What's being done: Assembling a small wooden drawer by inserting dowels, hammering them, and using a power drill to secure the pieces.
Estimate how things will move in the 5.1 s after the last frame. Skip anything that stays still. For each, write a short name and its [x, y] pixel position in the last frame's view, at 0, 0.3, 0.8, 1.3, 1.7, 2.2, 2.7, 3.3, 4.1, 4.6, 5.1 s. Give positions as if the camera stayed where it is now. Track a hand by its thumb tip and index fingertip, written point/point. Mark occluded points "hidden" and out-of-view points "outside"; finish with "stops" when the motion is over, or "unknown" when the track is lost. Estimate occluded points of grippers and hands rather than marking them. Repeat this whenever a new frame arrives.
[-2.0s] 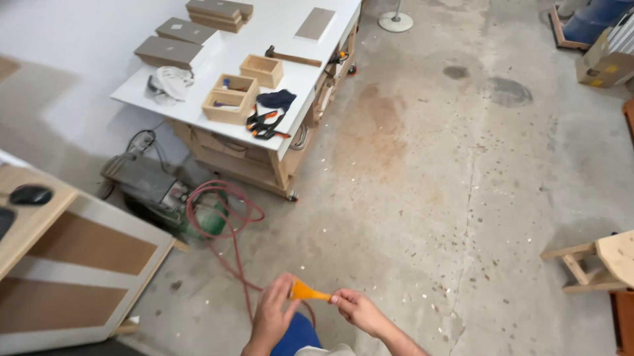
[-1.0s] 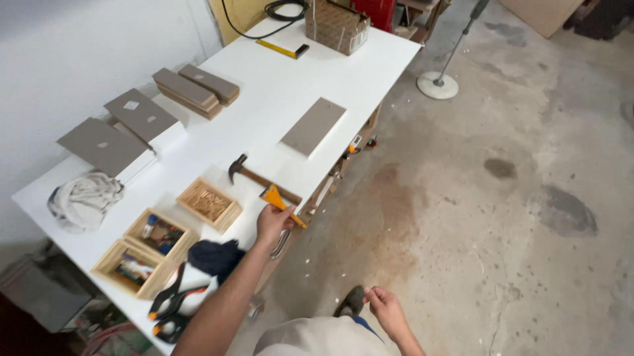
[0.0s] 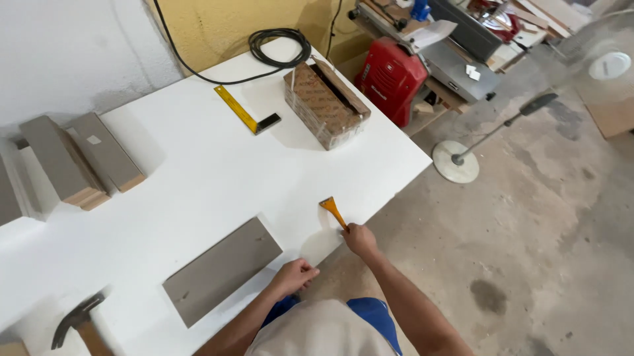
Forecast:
orange scraper: [334, 212] [317, 171] stops
yellow cordless drill: hidden hidden hidden hidden hidden [383, 233] [390, 226] [385, 167] [375, 159] stops
workbench tool drawer: hidden hidden hidden hidden hidden [381, 264] [378, 272] [363, 245] hidden hidden hidden
left hand: [317, 271]/[312, 275] [326, 250]/[323, 258] [356, 255]/[357, 262] [356, 238]/[360, 238] [358, 245]/[362, 245] [373, 283]/[375, 282] [384, 306]/[383, 304] [364, 259]/[365, 257] [343, 245]/[345, 243] [344, 244]/[343, 243] [366, 294]/[365, 296]
right hand: [341, 231]/[347, 231] [367, 256]/[368, 261] [354, 252]/[346, 252] [371, 232]/[368, 228] [378, 231]/[379, 225] [393, 255]/[387, 243] [404, 249]/[398, 239] [400, 204]/[399, 191] [364, 231]/[364, 236] [361, 241]/[363, 244] [392, 171]/[394, 166]

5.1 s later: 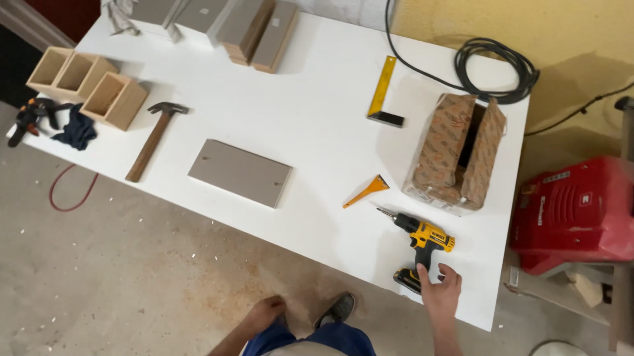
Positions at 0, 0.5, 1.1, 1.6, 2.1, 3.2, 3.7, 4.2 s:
yellow cordless drill: [425, 240] [406, 252] [352, 162] [339, 158] [333, 153] stops
left hand: [286, 307]/[287, 308] [236, 283]/[240, 282] [193, 226]/[194, 233] [192, 196]/[190, 200] [188, 212]/[220, 196] [172, 243]/[174, 246] [201, 164]/[203, 165] [204, 158]/[201, 149]
right hand: [419, 267]/[432, 269] [387, 248]/[393, 251] [343, 157]/[361, 164] [332, 174]/[360, 177] [208, 203]/[207, 187] [199, 322]/[198, 317] [261, 202]/[277, 204] [273, 179]/[285, 179]

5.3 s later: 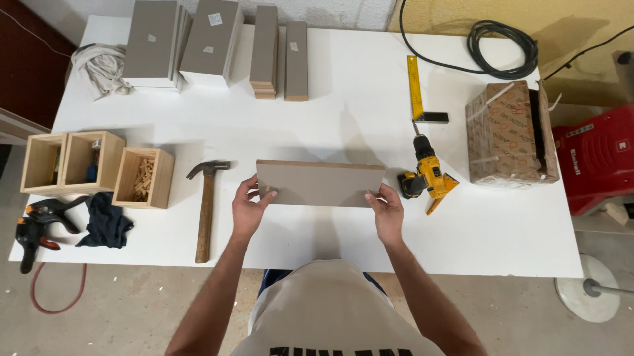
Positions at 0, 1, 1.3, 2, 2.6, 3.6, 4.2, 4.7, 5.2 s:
grey panel with two dowels: [320, 184] [317, 211] [315, 209] stops
left hand: [275, 195]/[258, 177] [277, 209]/[267, 202] [276, 208]/[266, 202] [382, 331]/[398, 315] outside outside outside unknown
right hand: [367, 196]/[377, 183] [356, 213]/[364, 213] [355, 212]/[365, 211] [398, 350]/[387, 328] outside outside outside unknown

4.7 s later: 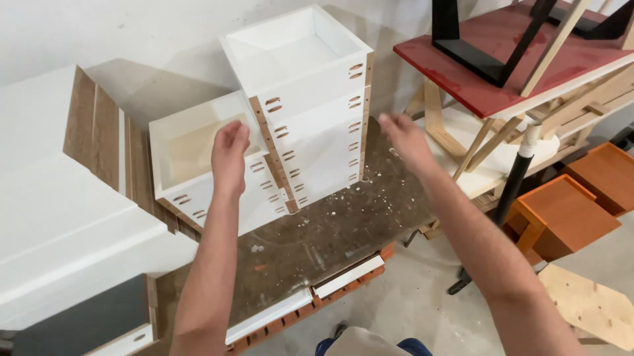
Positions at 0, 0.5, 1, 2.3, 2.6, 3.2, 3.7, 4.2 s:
white drawer box: [299, 61] [298, 58] [311, 34] outside outside hidden hidden hidden
left hand: [247, 128]/[240, 124] [250, 78]/[246, 72] [251, 67]/[223, 34] outside unknown
right hand: [378, 120]/[382, 126] [351, 49]/[357, 62] [388, 41]/[378, 43] outside outside unknown

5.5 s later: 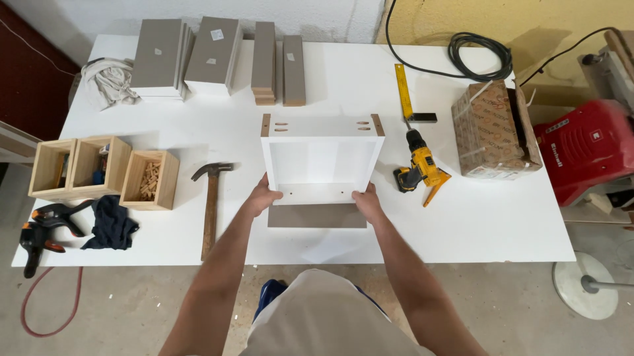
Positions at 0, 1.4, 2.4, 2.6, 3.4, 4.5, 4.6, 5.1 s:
white drawer box: [321, 161] [322, 174] [321, 179] [325, 182] [323, 182] [325, 191] stops
left hand: [284, 196]/[269, 171] [283, 206]/[275, 188] [283, 211]/[271, 197] [285, 211]/[272, 196] [284, 215]/[270, 196] [281, 215]/[270, 206] stops
right hand: [354, 195]/[367, 181] [350, 199]/[364, 187] [358, 205]/[369, 196] [359, 207]/[368, 199] [356, 204]/[366, 200] stops

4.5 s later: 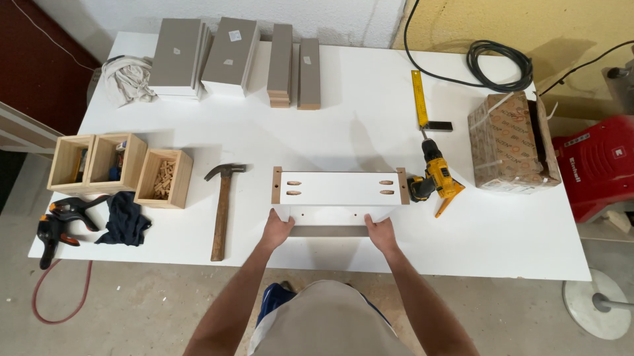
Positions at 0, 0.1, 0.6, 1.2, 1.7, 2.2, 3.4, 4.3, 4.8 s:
white drawer box: [336, 197] [336, 196] [336, 195] [334, 202] [334, 198] [333, 198] [332, 200] [294, 204] [344, 194]
left hand: [291, 219]/[280, 209] [291, 220]/[280, 208] [294, 218]/[278, 210] [294, 219]/[279, 206] [293, 219]/[278, 207] [291, 220]/[279, 207] [291, 219]/[279, 205] [293, 230]/[273, 231] [429, 175]/[423, 167]
right hand: [365, 211]/[375, 204] [365, 211]/[375, 204] [363, 210]/[376, 205] [361, 215]/[379, 207] [363, 215]/[378, 213] [362, 215]/[377, 212] [354, 225]/[378, 210] [372, 230]/[370, 196] [369, 229]/[368, 196]

